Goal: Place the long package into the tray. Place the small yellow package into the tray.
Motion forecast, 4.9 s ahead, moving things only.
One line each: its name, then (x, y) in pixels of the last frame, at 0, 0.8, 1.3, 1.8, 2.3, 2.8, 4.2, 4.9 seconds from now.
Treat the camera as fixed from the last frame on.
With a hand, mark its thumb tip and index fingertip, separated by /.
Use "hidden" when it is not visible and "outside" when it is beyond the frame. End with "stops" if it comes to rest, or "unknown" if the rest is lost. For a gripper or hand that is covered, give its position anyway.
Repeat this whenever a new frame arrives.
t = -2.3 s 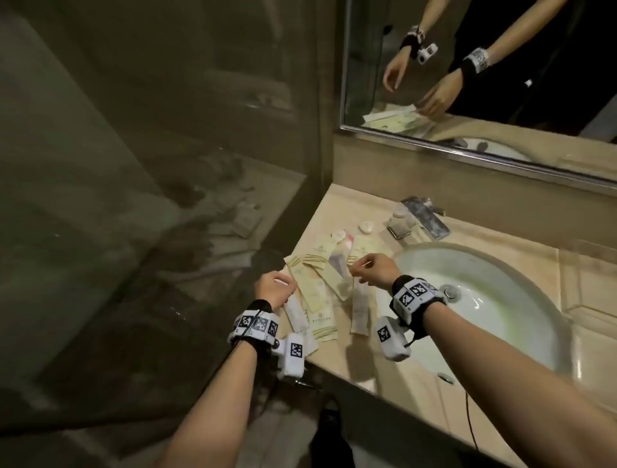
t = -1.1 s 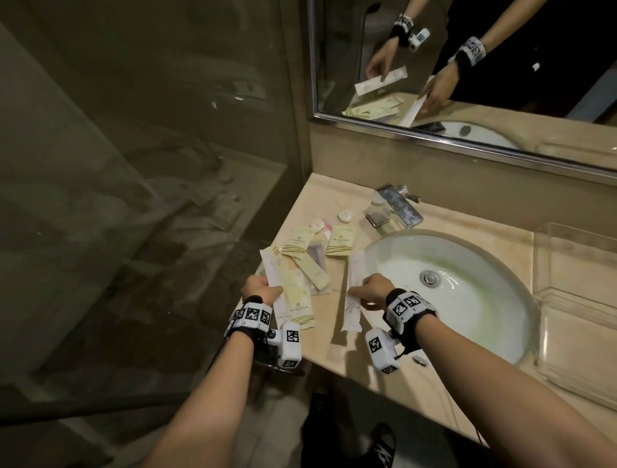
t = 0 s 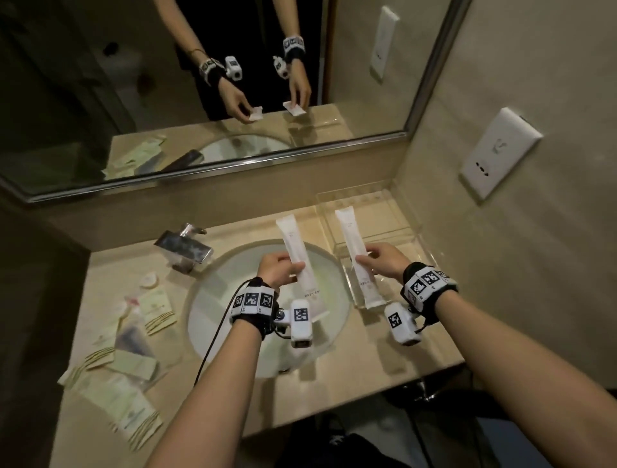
long white package: (358, 257) (384, 284) (393, 289) (396, 285) hidden hidden hidden hidden
long white package: (301, 266) (326, 273) (341, 265) (375, 260) (390, 287) (395, 288) hidden hidden
left hand: (302, 268)/(300, 261) (329, 266)/(320, 265) (339, 258)/(334, 257) (373, 258)/(369, 260) (369, 289)/(370, 281) (363, 293)/(371, 283) (164, 375)/(168, 369) (102, 396)/(77, 409)
right hand: (358, 257)/(356, 255) (394, 277)/(386, 276) (401, 280)/(394, 282) (385, 258)/(383, 256) (401, 282)/(397, 278) (409, 283)/(404, 276) (199, 318)/(198, 313) (119, 372)/(126, 355)

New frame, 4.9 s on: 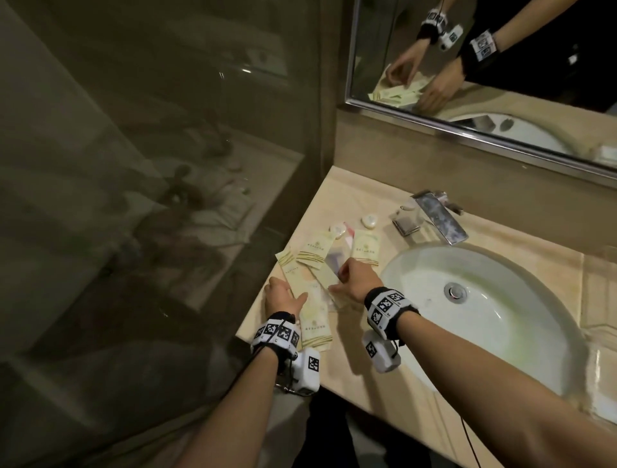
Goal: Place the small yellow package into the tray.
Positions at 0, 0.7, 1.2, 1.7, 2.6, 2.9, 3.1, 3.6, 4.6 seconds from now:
long yellow package: (328, 281) (329, 281) (363, 289) (555, 298) outside outside outside outside hidden
long yellow package: (299, 283) (298, 277) (311, 273) (479, 276) (601, 347) (597, 350) (600, 352) (613, 353) outside
left hand: (309, 295)/(289, 290) (298, 283)/(288, 282) (325, 279)/(310, 275) (504, 295)/(485, 283) outside/(614, 355) outside/(607, 355) outside/(609, 356) outside outside
right hand: (331, 287)/(341, 278) (326, 286)/(335, 281) (372, 297)/(376, 295) (587, 316)/(573, 312) outside outside outside outside outside

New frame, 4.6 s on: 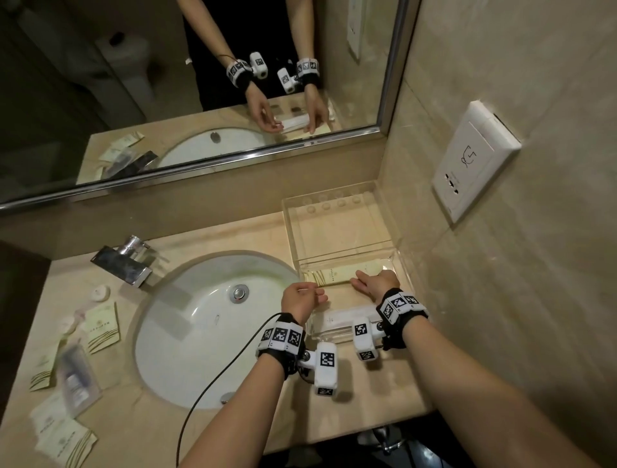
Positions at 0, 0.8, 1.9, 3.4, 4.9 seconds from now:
small yellow package: (102, 326) (102, 326) (102, 326) (74, 311) (334, 289)
small yellow package: (44, 366) (44, 366) (44, 366) (28, 348) (280, 291)
left hand: (311, 290)/(314, 287) (317, 301)/(316, 291) (55, 382)/(59, 376) (22, 352)/(14, 352) (282, 295)/(272, 289)
right hand: (350, 273)/(364, 277) (356, 273)/(378, 269) (105, 333)/(114, 325) (64, 321)/(77, 303) (343, 288)/(353, 287)

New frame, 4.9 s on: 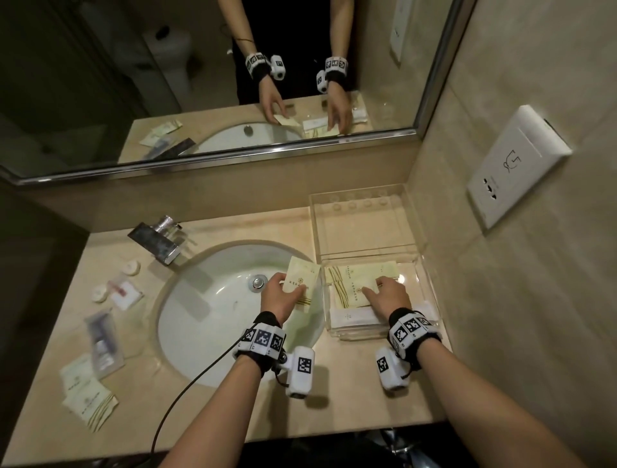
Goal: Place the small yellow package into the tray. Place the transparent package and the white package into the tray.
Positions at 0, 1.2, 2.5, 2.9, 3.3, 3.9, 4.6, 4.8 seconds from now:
small yellow package: (301, 283) (365, 285) (354, 292) (359, 291) (363, 289) stops
transparent razor package: (103, 344) (103, 344) (103, 344) (103, 344) (103, 344) (103, 344) (98, 336) (88, 338)
left hand: (304, 287)/(295, 280) (323, 283)/(328, 278) (326, 305)/(343, 291) (270, 289)/(278, 287) (136, 345)/(141, 339) (80, 368)/(66, 367) (101, 334)/(91, 341) (85, 335)/(83, 337)
right hand: (364, 287)/(374, 287) (373, 279)/(383, 276) (366, 289)/(378, 284) (319, 259)/(325, 256) (183, 294)/(186, 290) (111, 325)/(121, 313) (119, 305)/(127, 302) (114, 305)/(123, 302)

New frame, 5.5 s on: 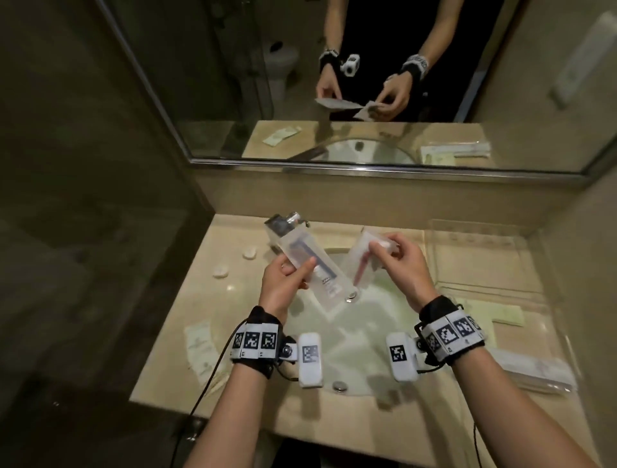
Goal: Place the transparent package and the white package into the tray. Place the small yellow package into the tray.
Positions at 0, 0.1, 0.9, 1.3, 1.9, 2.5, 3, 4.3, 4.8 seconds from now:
transparent razor package: (316, 267) (349, 269) (500, 329) (496, 331) (507, 338) (499, 336) (493, 333) stops
white package with red stick: (367, 257) (403, 268) (563, 339) (559, 341) (567, 335) (546, 328) (528, 333) (522, 339) (531, 337)
left hand: (314, 262)/(308, 254) (347, 264)/(334, 251) (495, 333)/(490, 332) (474, 320)/(468, 327) (495, 340)/(493, 320) (534, 314)/(528, 312) (483, 324)/(477, 318) (487, 329)/(480, 317) (476, 323)/(475, 316)
right hand: (372, 242)/(373, 244) (407, 253)/(408, 250) (576, 326)/(578, 327) (572, 328)/(575, 328) (584, 327)/(586, 325) (553, 314)/(564, 309) (542, 322)/(533, 323) (547, 352)/(521, 324) (530, 333)/(523, 315)

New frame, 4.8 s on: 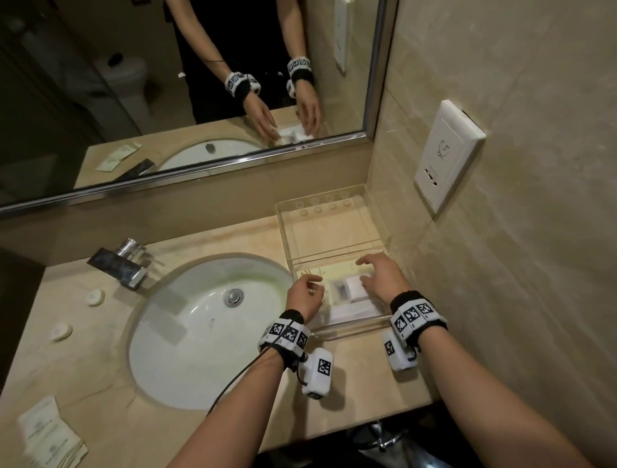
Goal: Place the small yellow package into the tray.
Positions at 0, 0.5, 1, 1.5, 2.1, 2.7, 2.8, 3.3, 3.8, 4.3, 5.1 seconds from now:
small yellow package: (40, 421) (40, 421) (40, 421) (34, 422) (65, 378) (267, 285) (292, 279) (328, 271) (319, 276) (325, 282) hidden
small yellow package: (57, 448) (57, 448) (57, 448) (52, 448) (51, 420) (234, 316) (251, 303) (276, 289) (272, 289) (305, 275) (321, 275)
left hand: (321, 287)/(322, 281) (170, 329)/(175, 324) (45, 441)/(29, 444) (55, 442)/(5, 458) (47, 412)/(37, 415) (222, 304)/(225, 301) (240, 295)/(242, 292) (276, 289)/(268, 280) (272, 289)/(266, 283) (296, 285)/(294, 277) (303, 288)/(313, 282)
right hand: (365, 280)/(359, 266) (213, 293)/(211, 285) (65, 392)/(68, 383) (31, 428)/(27, 399) (57, 372)/(67, 359) (280, 278)/(280, 273) (306, 272)/(306, 266) (341, 271)/(346, 262) (327, 275)/(342, 265) (311, 258)/(313, 254) (335, 271)/(339, 279)

